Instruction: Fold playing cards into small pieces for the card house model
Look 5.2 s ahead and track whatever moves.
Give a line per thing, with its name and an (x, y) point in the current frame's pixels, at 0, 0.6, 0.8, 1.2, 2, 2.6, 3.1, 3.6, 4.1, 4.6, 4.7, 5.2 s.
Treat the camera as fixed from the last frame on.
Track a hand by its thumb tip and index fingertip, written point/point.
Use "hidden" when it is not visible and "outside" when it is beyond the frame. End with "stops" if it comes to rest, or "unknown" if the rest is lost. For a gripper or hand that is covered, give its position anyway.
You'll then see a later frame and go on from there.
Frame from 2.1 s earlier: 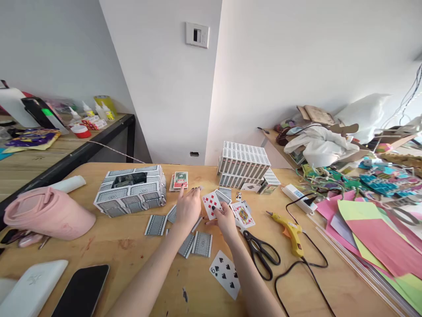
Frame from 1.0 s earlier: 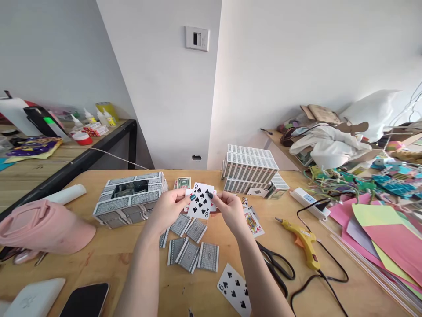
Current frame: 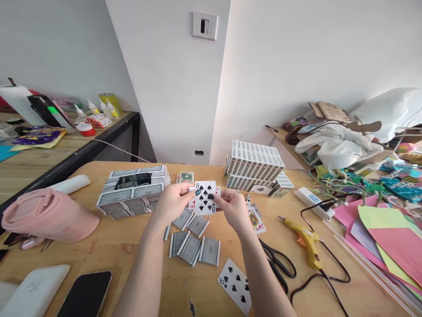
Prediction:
pair of playing cards (eight of spades and red eight): (205, 197) (205, 198) (205, 198) (207, 197) (212, 193) (213, 194) (212, 196) (210, 197) (214, 195) (214, 193) (216, 191) (224, 188)
left hand: (197, 193)/(198, 186) (197, 193)/(198, 188) (197, 193)/(199, 188) (198, 191)/(199, 186) (202, 195)/(208, 189) (209, 195)/(210, 187) (208, 196)/(207, 194) (206, 194)/(201, 196) (205, 184)/(201, 197) (204, 182)/(203, 196) (201, 179)/(206, 192) (218, 189)/(210, 204)
right hand: (211, 196)/(213, 203) (212, 196)/(211, 201) (212, 196)/(211, 200) (213, 195)/(214, 202) (220, 192)/(222, 202) (221, 194)/(223, 205) (219, 194)/(221, 199) (217, 195)/(223, 202) (218, 195)/(224, 201) (220, 192)/(227, 199) (223, 191)/(230, 198) (229, 187)/(234, 195)

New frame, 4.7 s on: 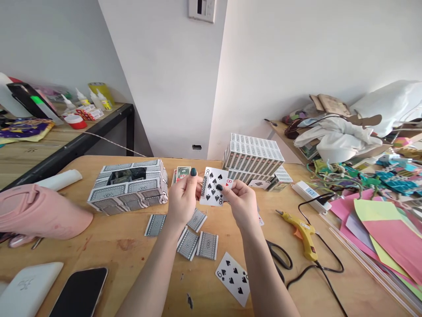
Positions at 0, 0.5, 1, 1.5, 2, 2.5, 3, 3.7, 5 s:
pair of playing cards (eight of spades and red eight): (214, 187) (222, 183) (216, 187) (211, 183) (219, 183) (221, 185) (223, 186) (224, 182) (224, 182)
left hand: (198, 174)/(203, 188) (216, 185)/(208, 200) (212, 186)/(211, 191) (202, 186)/(203, 189) (214, 193)/(216, 198) (215, 194)/(217, 199) (220, 196)/(220, 205) (218, 192)/(220, 196) (214, 190)/(216, 193)
right hand: (221, 186)/(228, 193) (228, 182)/(233, 190) (222, 186)/(231, 195) (222, 188)/(214, 183) (225, 186)/(218, 182) (226, 184)/(223, 179) (230, 183)/(225, 180) (226, 187)/(219, 190) (224, 188)/(218, 186)

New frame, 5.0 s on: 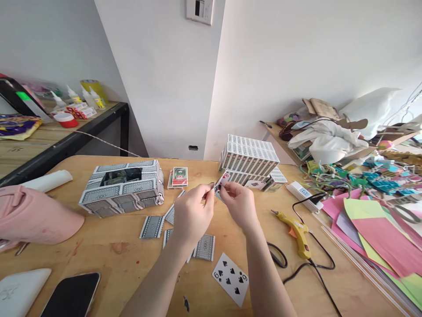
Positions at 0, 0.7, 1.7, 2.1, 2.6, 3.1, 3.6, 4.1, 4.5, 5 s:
pair of playing cards (eight of spades and red eight): (221, 182) (215, 181) (214, 180) (200, 179) (204, 185) (196, 189) (191, 192) (199, 199) stops
left hand: (211, 190)/(214, 194) (206, 188)/(208, 192) (206, 188)/(208, 191) (195, 183)/(192, 184) (200, 186)/(196, 190) (205, 186)/(200, 184) (201, 188)/(197, 187) (201, 188)/(201, 191) (201, 195)/(204, 196) (197, 195)/(198, 197)
right hand: (221, 189)/(215, 187) (221, 188)/(213, 189) (220, 190)/(215, 193) (222, 182)/(213, 192) (215, 185)/(207, 190) (205, 189)/(201, 197) (197, 196)/(193, 198) (205, 194)/(204, 198) (209, 195)/(206, 196) (208, 196)/(204, 195)

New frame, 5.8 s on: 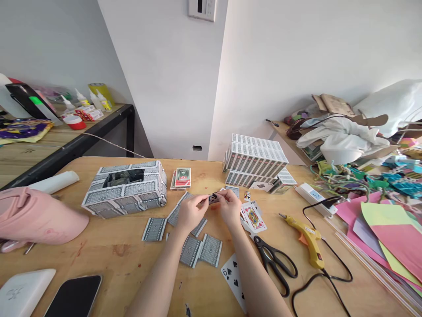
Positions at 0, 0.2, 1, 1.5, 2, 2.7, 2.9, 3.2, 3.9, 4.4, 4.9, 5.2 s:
pair of playing cards (eight of spades and red eight): (213, 198) (213, 199) (203, 197) (204, 198) (205, 201) (204, 193) (205, 196) (206, 197) (207, 199) (208, 200) stops
left hand: (206, 201)/(210, 198) (205, 202)/(211, 197) (196, 193)/(198, 192) (199, 195)/(201, 195) (200, 191)/(197, 182) (198, 192)/(199, 186) (199, 192)/(200, 192) (201, 192)/(200, 193) (201, 193)/(201, 189) (203, 194)/(202, 192) (203, 196)/(206, 192) (202, 196)/(206, 196)
right hand: (219, 194)/(217, 196) (220, 194)/(218, 195) (212, 198)/(207, 196) (210, 197)/(205, 196) (211, 195)/(207, 194) (212, 196)/(211, 188) (211, 195)/(212, 198) (213, 193)/(214, 199) (214, 196)/(213, 194) stops

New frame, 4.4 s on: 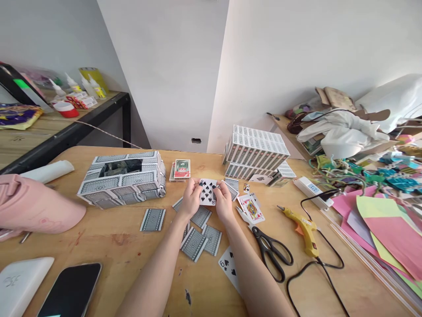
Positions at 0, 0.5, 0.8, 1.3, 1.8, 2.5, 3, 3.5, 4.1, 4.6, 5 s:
pair of playing cards (eight of spades and red eight): (208, 192) (208, 194) (208, 195) (207, 195) (204, 194) (203, 197) (204, 201) (203, 201) (203, 198) stops
left hand: (202, 186)/(201, 184) (202, 187)/(205, 184) (201, 188)/(205, 188) (201, 187)/(206, 188) (204, 185)/(204, 184) (201, 183)/(205, 186) (205, 189)/(206, 196) (206, 188)/(203, 198) (204, 185)/(205, 189) stops
right hand: (215, 190)/(214, 187) (216, 190)/(214, 188) (215, 190)/(213, 189) (212, 184)/(211, 191) (210, 186)/(208, 190) (208, 191)/(207, 193) (209, 193)/(210, 195) (210, 195)/(207, 195) (212, 196)/(205, 192) (214, 188)/(213, 191) (214, 186)/(216, 192)

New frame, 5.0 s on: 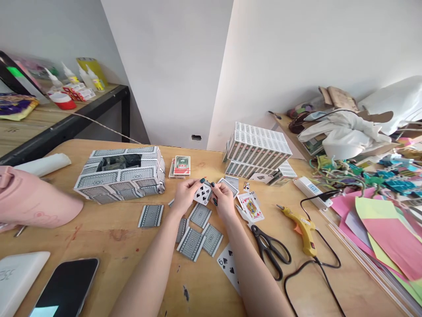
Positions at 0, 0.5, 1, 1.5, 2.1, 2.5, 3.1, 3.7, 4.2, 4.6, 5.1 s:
left hand: (203, 182)/(204, 186) (205, 186)/(204, 190) (196, 179)/(198, 176) (198, 182)/(200, 181) (198, 183)/(203, 178) (197, 184)/(201, 181) (196, 184)/(200, 184) (190, 179)/(197, 176) (200, 179)/(202, 183) (198, 182)/(199, 186) (200, 187)/(202, 189)
right hand: (214, 184)/(216, 190) (213, 184)/(212, 179) (204, 188)/(203, 185) (208, 186)/(210, 184) (212, 186)/(212, 183) (212, 189)/(209, 185) (209, 188)/(207, 185) (205, 186)/(200, 192) (204, 187)/(197, 188) (201, 191)/(199, 197) (200, 190)/(199, 197)

